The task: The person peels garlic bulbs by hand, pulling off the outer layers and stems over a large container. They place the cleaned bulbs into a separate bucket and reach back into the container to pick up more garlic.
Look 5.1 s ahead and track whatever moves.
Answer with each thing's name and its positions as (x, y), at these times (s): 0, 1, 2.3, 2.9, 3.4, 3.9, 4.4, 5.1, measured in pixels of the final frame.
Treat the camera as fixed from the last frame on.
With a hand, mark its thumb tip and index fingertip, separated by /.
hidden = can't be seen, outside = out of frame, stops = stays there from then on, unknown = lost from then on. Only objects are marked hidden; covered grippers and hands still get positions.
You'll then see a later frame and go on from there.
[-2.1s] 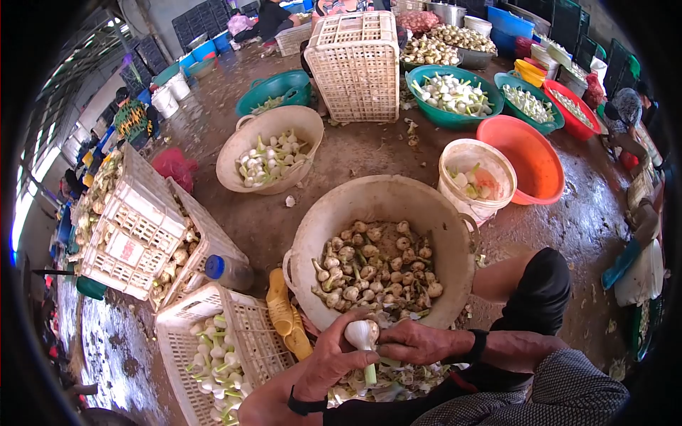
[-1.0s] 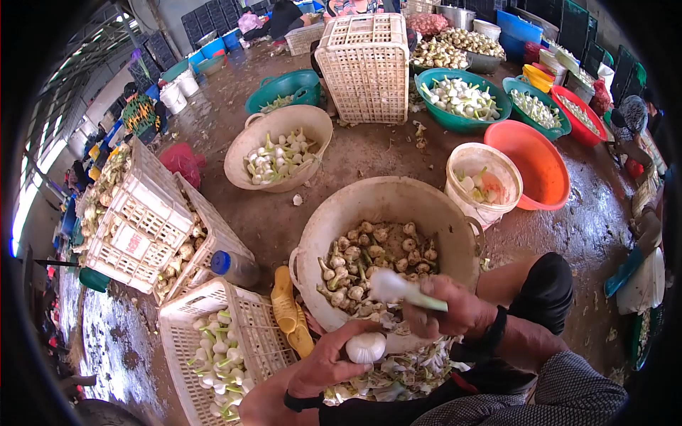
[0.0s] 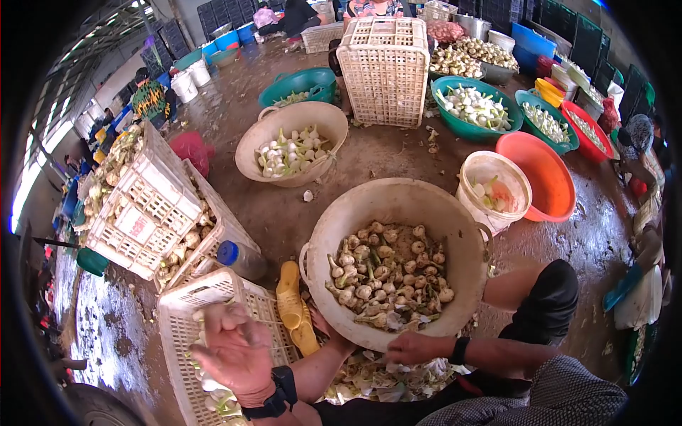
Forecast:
garlic bulb with green stem: hidden hidden (400, 317) (397, 324) (403, 322) (447, 305) (424, 333) (410, 322)
left hand: (185, 355)/(212, 301) (274, 295)/(300, 285) (385, 331)/(382, 322) (384, 332)/(385, 327) (378, 330)/(376, 326) (384, 337)/(385, 327) (388, 333)/(401, 322) (375, 325)/(383, 319)
right hand: (387, 361)/(397, 358) (363, 251)/(369, 245) (410, 327)/(406, 303) (406, 342)/(408, 308) (417, 328)/(411, 312) (472, 281)/(445, 307) (438, 327)/(412, 323) (429, 316)/(417, 306)

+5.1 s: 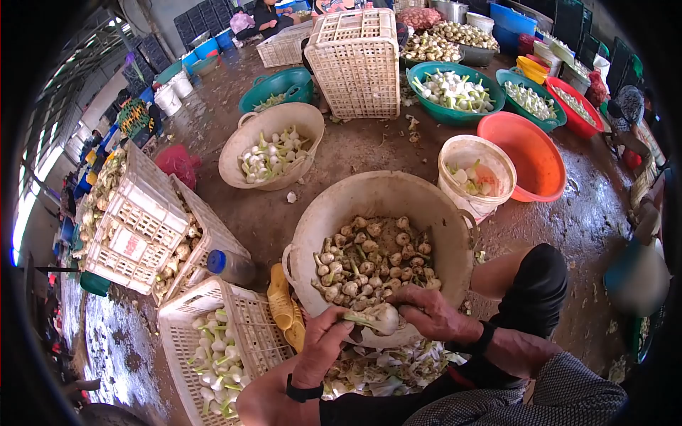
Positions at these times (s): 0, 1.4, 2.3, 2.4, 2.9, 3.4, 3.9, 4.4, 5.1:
garlic bulb with green stem: (383, 318) (379, 322) (378, 327) (379, 326) (378, 322) (376, 321) (377, 329) (376, 337) (369, 339)
left hand: (347, 323)/(355, 316) (330, 311)/(320, 303) (378, 337)/(385, 318) (378, 336)/(385, 317) (380, 335)/(381, 314) (382, 339)/(379, 303) (391, 344)/(383, 311) (387, 355)/(387, 316) (375, 358)/(383, 313)
right hand: (402, 312)/(389, 302) (407, 314)/(406, 302) (403, 325)/(397, 310) (406, 324)/(397, 310) (407, 321)/(396, 308) (405, 317)/(398, 309) (399, 328)/(393, 317) (400, 331)/(393, 321) (428, 269)/(416, 272)

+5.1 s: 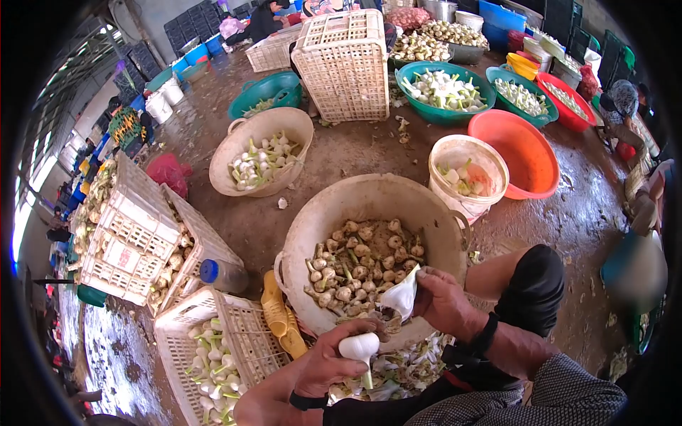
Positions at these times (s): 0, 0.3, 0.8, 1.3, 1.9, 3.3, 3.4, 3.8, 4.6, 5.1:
garlic bulb with green stem: (360, 347) (297, 322) (146, 352) hidden hidden hidden hidden hidden hidden hidden
round garlic bulb: hidden hidden hidden hidden hidden (393, 241) (387, 240) (329, 294) (358, 318) (358, 324)
left hand: (366, 367)/(373, 321) (264, 327)/(297, 302) (140, 370)/(141, 337) (174, 344)/(182, 323) (225, 330)/(237, 312) (291, 329)/(295, 314) (295, 331)/(297, 315) (320, 328)/(314, 307) (347, 329)/(347, 322) (352, 331)/(350, 327)
right hand: (418, 275)/(406, 278) (388, 338)/(387, 342) (384, 359)/(378, 358) (386, 369)/(387, 367) (364, 371)/(362, 369) (391, 247)/(397, 238) (386, 246)/(391, 236) (339, 282)/(330, 301) (363, 328)/(359, 307) (361, 337)/(358, 318)

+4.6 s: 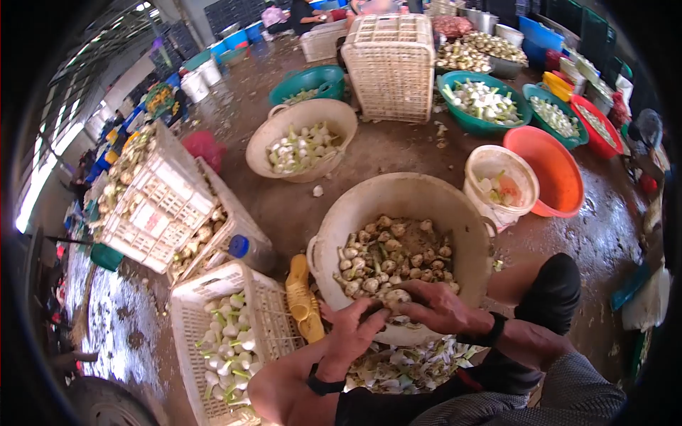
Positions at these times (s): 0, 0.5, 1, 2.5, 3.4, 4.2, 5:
left hand: (384, 312)/(384, 306) (385, 316)/(383, 312) (385, 313)/(387, 307) (387, 317)/(386, 317) (380, 310)/(381, 306) (391, 312)/(394, 313) (388, 311)/(391, 289)
right hand: (402, 310)/(398, 292) (397, 321)/(396, 302) (398, 316)/(399, 299) (402, 319)/(406, 310) (405, 310)/(402, 312) (422, 297)/(406, 303) (412, 317)/(403, 290)

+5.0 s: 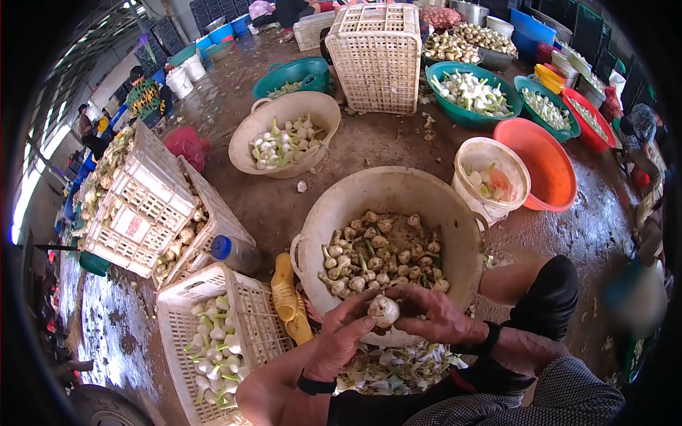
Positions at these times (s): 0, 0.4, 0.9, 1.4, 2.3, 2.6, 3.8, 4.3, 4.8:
round garlic bulb: (384, 311) (382, 308) (384, 311) (387, 313) (386, 311) (384, 312) (386, 313) (403, 336) (390, 316)
left hand: (373, 319)/(376, 294) (376, 321)/(373, 294) (382, 325)/(376, 298) (387, 327)/(380, 299) (387, 326)/(378, 299) (385, 324)/(378, 299) (382, 322)/(382, 298) (388, 338)/(400, 313) (374, 316)/(387, 298)
right hand: (399, 324)/(389, 295) (396, 319)/(396, 307) (400, 321)/(398, 316) (403, 316)/(400, 313) (403, 314)/(403, 311) (405, 314)/(402, 311) (408, 317)/(408, 314) (412, 305)/(411, 304) (412, 293)/(405, 310)

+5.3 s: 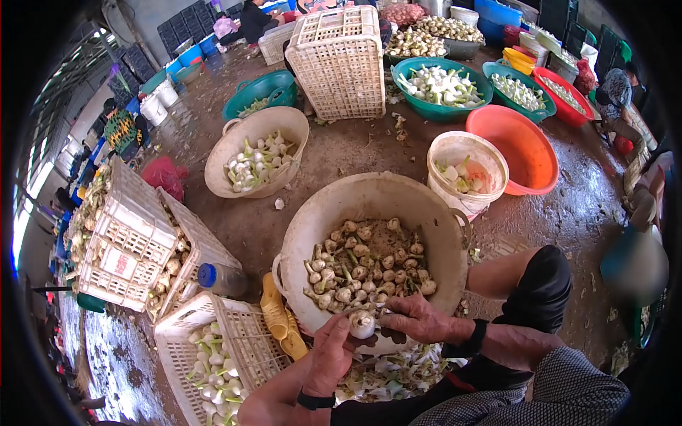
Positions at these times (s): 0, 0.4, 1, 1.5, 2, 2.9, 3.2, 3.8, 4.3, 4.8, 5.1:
round garlic bulb: (362, 325) (363, 330) (370, 333) (366, 329) (369, 334) (372, 339) (376, 343) (372, 337) (359, 332) (368, 337) (370, 338)
left hand: (349, 321)/(360, 310) (364, 336)/(366, 313) (371, 346)/(374, 315) (367, 334)/(368, 317) (377, 339)/(372, 322) (378, 348)/(372, 317) (382, 355)/(375, 316) (378, 351)/(373, 317) (366, 348)/(360, 316) (378, 343)/(369, 325) (384, 343)/(377, 326)
right hand: (382, 318)/(388, 327) (384, 319)/(387, 329) (393, 299)/(391, 305) (385, 330)/(383, 318) (391, 331)/(385, 322) (387, 327)/(385, 317) (387, 312)/(387, 310) (396, 291)/(390, 302) (391, 381)/(395, 375) (379, 333)/(375, 338) (382, 330)/(377, 334)

